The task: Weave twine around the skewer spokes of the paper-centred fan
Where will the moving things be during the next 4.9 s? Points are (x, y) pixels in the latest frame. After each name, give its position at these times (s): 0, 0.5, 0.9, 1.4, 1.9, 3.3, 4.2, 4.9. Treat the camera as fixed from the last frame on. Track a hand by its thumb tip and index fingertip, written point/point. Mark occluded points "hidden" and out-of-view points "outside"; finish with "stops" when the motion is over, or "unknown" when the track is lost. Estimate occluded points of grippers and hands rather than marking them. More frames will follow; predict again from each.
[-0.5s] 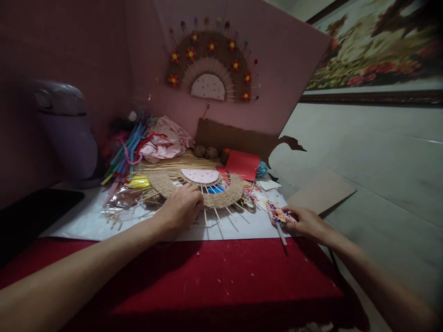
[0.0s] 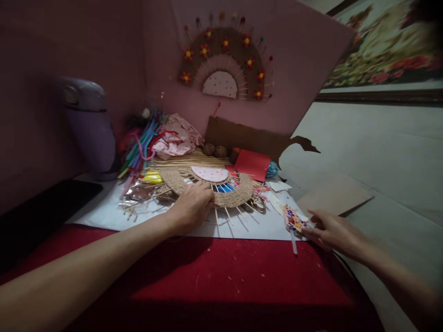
left hand: (212, 201)/(211, 207) (213, 203)/(211, 206) (215, 204)/(213, 208) (211, 208)/(215, 209) (212, 206)/(212, 210) (224, 228)/(215, 210) stops
right hand: (304, 223)/(301, 212) (223, 210)/(220, 203) (226, 208)/(222, 205) (225, 209)/(220, 210) (225, 210)/(222, 213) (224, 210)/(219, 210) (223, 209)/(216, 207) (221, 210)/(218, 211)

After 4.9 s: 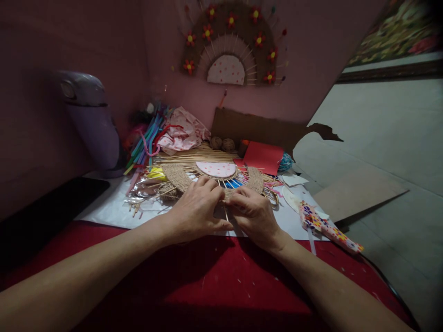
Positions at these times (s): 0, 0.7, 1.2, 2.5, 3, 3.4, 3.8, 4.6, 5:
left hand: (231, 227)/(222, 205) (220, 202)/(220, 204) (223, 200)/(221, 203) (222, 202)/(220, 205) (223, 200)/(220, 203) (224, 200)/(222, 203) (222, 201)/(219, 204) (199, 199)/(205, 201) (212, 182)/(218, 185)
right hand: (228, 206)/(225, 207) (229, 205)/(224, 206) (230, 205)/(223, 208) (228, 207)/(222, 207) (230, 206)/(221, 206) (228, 206)/(221, 206) (229, 207)/(220, 206) (247, 186)/(244, 182) (263, 175)/(262, 170)

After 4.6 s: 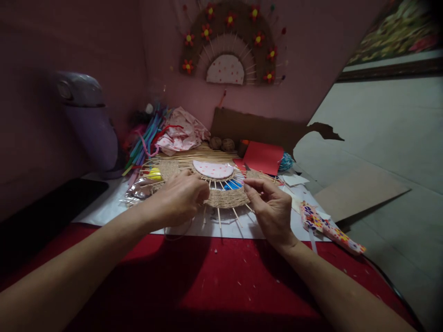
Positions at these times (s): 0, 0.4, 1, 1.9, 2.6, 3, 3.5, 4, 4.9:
left hand: (198, 200)/(204, 202) (211, 183)/(218, 186) (219, 189)/(217, 197) (220, 196)/(224, 201) (220, 198)/(224, 205) (218, 197)/(223, 203) (216, 197)/(219, 203) (210, 194)/(214, 200) (204, 184)/(205, 190)
right hand: (247, 186)/(244, 182) (263, 175)/(262, 170) (250, 188)/(250, 194) (238, 208)/(236, 210) (240, 211)/(236, 211) (247, 211)/(236, 213) (247, 210)/(240, 215) (241, 217)/(223, 216) (250, 199)/(249, 191)

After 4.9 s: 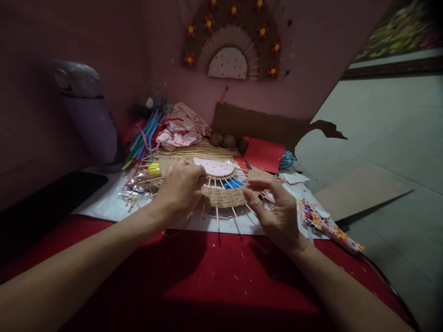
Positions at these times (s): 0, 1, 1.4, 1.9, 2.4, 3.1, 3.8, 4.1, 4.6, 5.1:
floral-patterned hot glue gun: (324, 224) (324, 224) (324, 224) (324, 224) (324, 224) (324, 224) (324, 224) (327, 223) (331, 216) (334, 205)
left hand: (203, 179)/(204, 185) (211, 177)/(206, 189) (211, 178)/(207, 190) (214, 180)/(209, 188) (239, 196)/(237, 202) (245, 199)/(239, 202) (241, 196)/(238, 200) stops
right hand: (249, 194)/(248, 187) (252, 183)/(251, 199) (250, 184)/(251, 201) (250, 184)/(252, 199) (268, 173)/(265, 179) (276, 169)/(269, 178) (326, 182)/(321, 184) (327, 230)/(321, 213) (336, 228)/(333, 219) (338, 216)/(336, 209)

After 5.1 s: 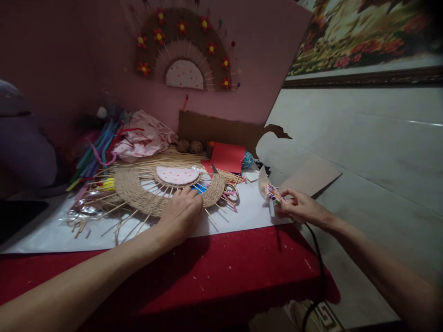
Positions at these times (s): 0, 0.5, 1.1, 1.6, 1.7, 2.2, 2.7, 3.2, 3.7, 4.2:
floral-patterned hot glue gun: (278, 198) (272, 215) (272, 207) (270, 202) (258, 206) (232, 208) (231, 207) (230, 208) stops
right hand: (279, 207)/(280, 201) (279, 225)/(276, 217) (277, 218)/(274, 210) (263, 217)/(277, 229) (250, 218)/(269, 234) (224, 213)/(229, 231) (224, 207)/(229, 224) (224, 207)/(227, 225) (221, 210)/(228, 226) (222, 211)/(232, 230)

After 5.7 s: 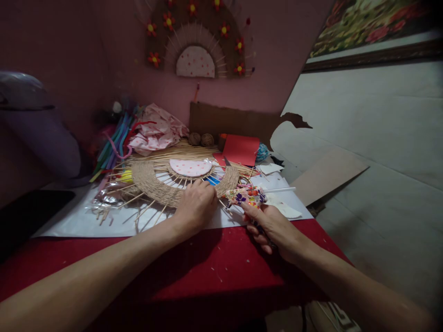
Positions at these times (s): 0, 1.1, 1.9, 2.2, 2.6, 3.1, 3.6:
floral-patterned hot glue gun: (250, 202) (248, 203) (287, 195) (279, 207) (289, 192) (288, 203) (293, 206)
right hand: (241, 203)/(246, 220) (238, 204)/(249, 225) (292, 203)/(287, 195) (287, 212)/(277, 200) (292, 199)/(286, 193) (290, 206)/(287, 196) (228, 200)/(220, 194)

